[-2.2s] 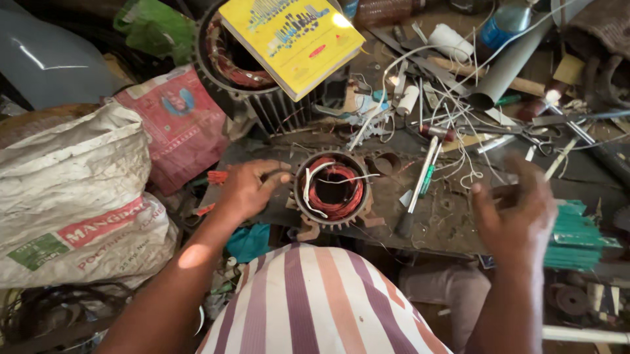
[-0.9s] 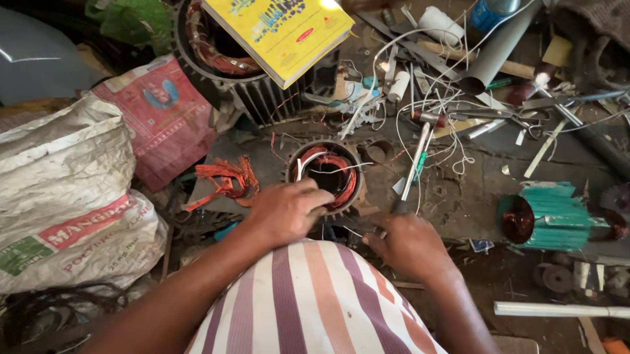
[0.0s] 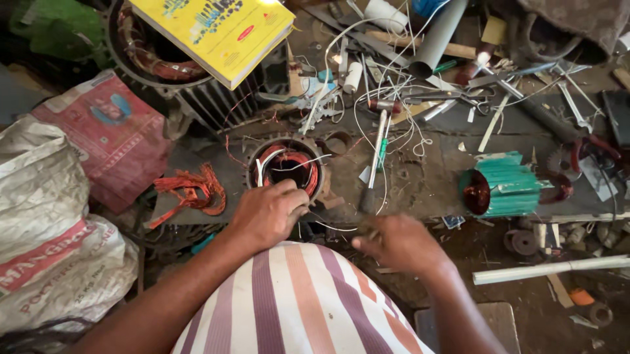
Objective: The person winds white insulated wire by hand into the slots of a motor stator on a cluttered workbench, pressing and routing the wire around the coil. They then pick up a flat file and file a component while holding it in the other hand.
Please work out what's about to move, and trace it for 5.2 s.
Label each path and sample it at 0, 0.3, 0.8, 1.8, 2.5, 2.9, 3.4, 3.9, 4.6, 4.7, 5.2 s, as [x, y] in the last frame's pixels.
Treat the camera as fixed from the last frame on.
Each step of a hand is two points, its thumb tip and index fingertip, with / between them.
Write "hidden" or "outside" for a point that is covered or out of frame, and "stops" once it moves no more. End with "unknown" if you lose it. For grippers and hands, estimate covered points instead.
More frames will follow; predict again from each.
long white insulating sleeve: [355, 113] [355, 113] [355, 113] [355, 113] [355, 113] [355, 109] [461, 165] [439, 114] [404, 138] [392, 136] [357, 133]
left hand: [306, 211]/[302, 206] [305, 211]/[303, 205] [313, 207]/[306, 201] [223, 150]/[225, 147] [250, 193]/[247, 178] [288, 205]/[285, 196] [430, 206]/[436, 139] [312, 101]/[323, 104] [305, 173]/[301, 162] [308, 171]/[306, 160] [309, 175]/[315, 168]
right hand: [356, 244]/[362, 229] [348, 221]/[331, 222] [391, 246]/[394, 246] [434, 214]/[445, 202] [396, 194]/[407, 189] [380, 172]/[389, 171] [532, 110]/[524, 118] [523, 104]/[511, 96] [380, 164]/[376, 152] [365, 162]/[362, 152] [331, 167]/[327, 161]

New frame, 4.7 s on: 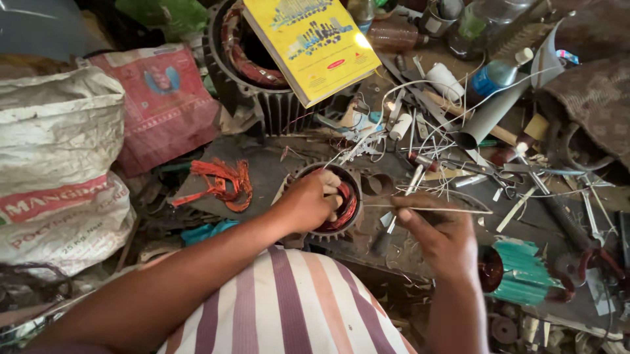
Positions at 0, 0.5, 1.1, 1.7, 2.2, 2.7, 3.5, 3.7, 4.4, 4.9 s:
long white insulating sleeve: [458, 209] [414, 191] [415, 187] [449, 185] [495, 106] outside outside [456, 30] [430, 84] [431, 85]
wire stripper with teal handles: [364, 144] [364, 144] [364, 144] [364, 144] [361, 144] [358, 145] [480, 113] [520, 110] [441, 166] [444, 170]
left hand: [339, 202]/[338, 191] [341, 207]/[348, 202] [348, 208]/[358, 201] [375, 187]/[376, 179] [406, 149]/[409, 150] [345, 67]/[335, 73] [386, 89]/[387, 94] [418, 108]/[420, 113] [404, 152]/[399, 153] [400, 158]/[396, 151]
right hand: [401, 214]/[399, 203] [363, 206]/[360, 199] [377, 206]/[380, 201] [401, 210]/[400, 208] [410, 246]/[412, 240] [338, 143]/[347, 136] [540, 114]/[527, 108] [593, 155]/[570, 148] [494, 172]/[455, 158] [477, 183]/[475, 153]

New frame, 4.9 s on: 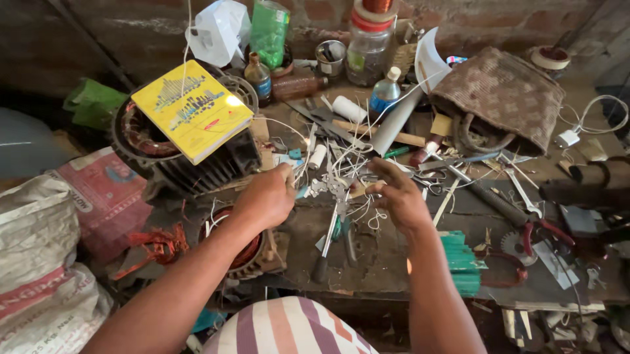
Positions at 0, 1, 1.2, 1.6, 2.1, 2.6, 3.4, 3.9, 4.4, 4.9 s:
long white insulating sleeve: [276, 121] [286, 103] [317, 95] [332, 123] [368, 147] [382, 174] [317, 182] stops
short white sleeve piece: hidden hidden hidden hidden hidden hidden [325, 157] [241, 181] [265, 211] [359, 189]
wire stripper with teal handles: [333, 186] [354, 168] [390, 162] [425, 182] [359, 195] [356, 189] [367, 190] [352, 213] [340, 214] [325, 214]
left hand: [290, 186]/[287, 181] [301, 177]/[298, 177] [329, 175]/[326, 179] [327, 159]/[327, 167] [333, 157]/[335, 164] [335, 174]/[341, 174] [336, 163]/[340, 165] [241, 181]/[247, 183] [246, 194]/[255, 195] [242, 239]/[242, 223]
right hand: [376, 190]/[373, 163] [360, 236]/[347, 235] [372, 230]/[360, 207] [389, 247]/[394, 187] [361, 272]/[369, 208] [358, 257]/[362, 199] [366, 239]/[373, 197] [347, 223]/[356, 200] [299, 242]/[296, 236] [353, 220]/[350, 215]

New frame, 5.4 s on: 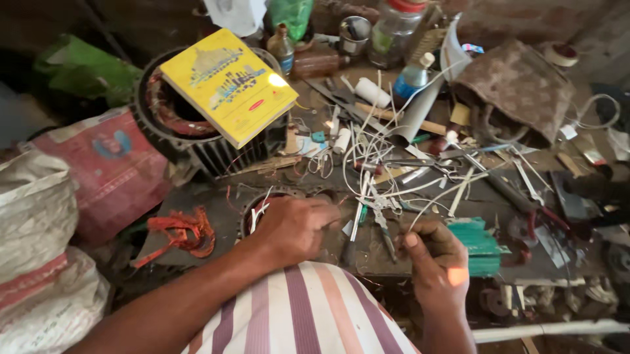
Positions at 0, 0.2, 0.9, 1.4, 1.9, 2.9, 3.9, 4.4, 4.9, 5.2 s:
short white sleeve piece: [441, 196] [475, 237] [475, 277] [440, 261] [452, 280] [353, 252] hidden hidden [282, 231] [282, 231]
left hand: [318, 228]/[329, 224] [341, 235]/[352, 229] [368, 253]/[372, 246] [363, 255]/[368, 246] [350, 241]/[348, 234] [303, 233]/[309, 233] [327, 199]/[318, 203] [292, 186]/[293, 169] [250, 232]/[247, 232] [266, 229]/[271, 221]
right hand: [410, 236]/[407, 228] [413, 246]/[414, 239] [410, 257]/[418, 252] [407, 254]/[415, 249] [392, 249]/[397, 241] [328, 241]/[326, 227] [315, 216]/[313, 204] [306, 233]/[303, 210] [343, 249]/[344, 239] [330, 267]/[336, 256]

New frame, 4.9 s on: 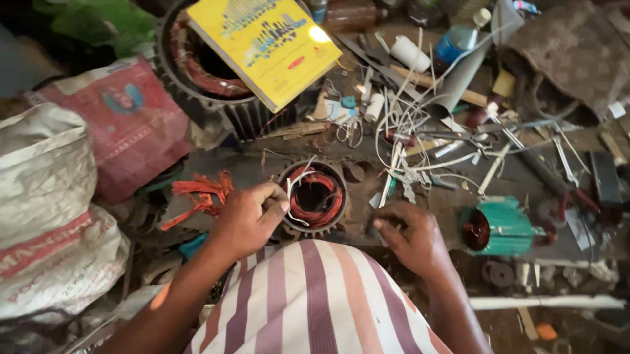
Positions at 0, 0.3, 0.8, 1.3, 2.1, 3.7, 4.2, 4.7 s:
left hand: [286, 203]/[282, 202] [305, 201]/[308, 192] [314, 212]/[315, 204] [325, 243]/[324, 241] [323, 237]/[320, 227] [223, 323]/[227, 319] unknown
right hand: [378, 224]/[379, 214] [364, 242]/[370, 230] [364, 261]/[369, 256] [454, 298]/[462, 294] [517, 225]/[522, 214] [426, 123]/[424, 116] [383, 111]/[397, 99] [392, 104]/[406, 92]

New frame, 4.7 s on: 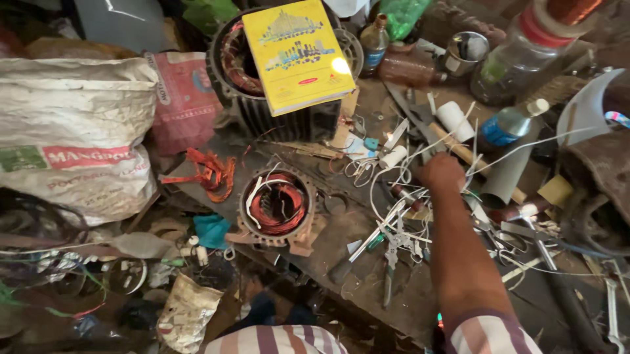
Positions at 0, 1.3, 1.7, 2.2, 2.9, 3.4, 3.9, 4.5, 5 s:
short white sleeve piece: [283, 209] [283, 209] [283, 209] [275, 227] [263, 249] [264, 244] [265, 240] stops
flat metal file: [417, 124] [395, 264] [441, 273] [372, 261] [247, 254] [211, 222] [248, 246] [256, 257] [251, 261]
right hand: [417, 166]/[438, 161] [409, 327]/[403, 299] [434, 290]/[415, 278] [373, 276]/[362, 265] [279, 286]/[292, 285] [219, 239]/[226, 227] [272, 256]/[283, 250] [279, 285]/[291, 277] [256, 287]/[265, 278]

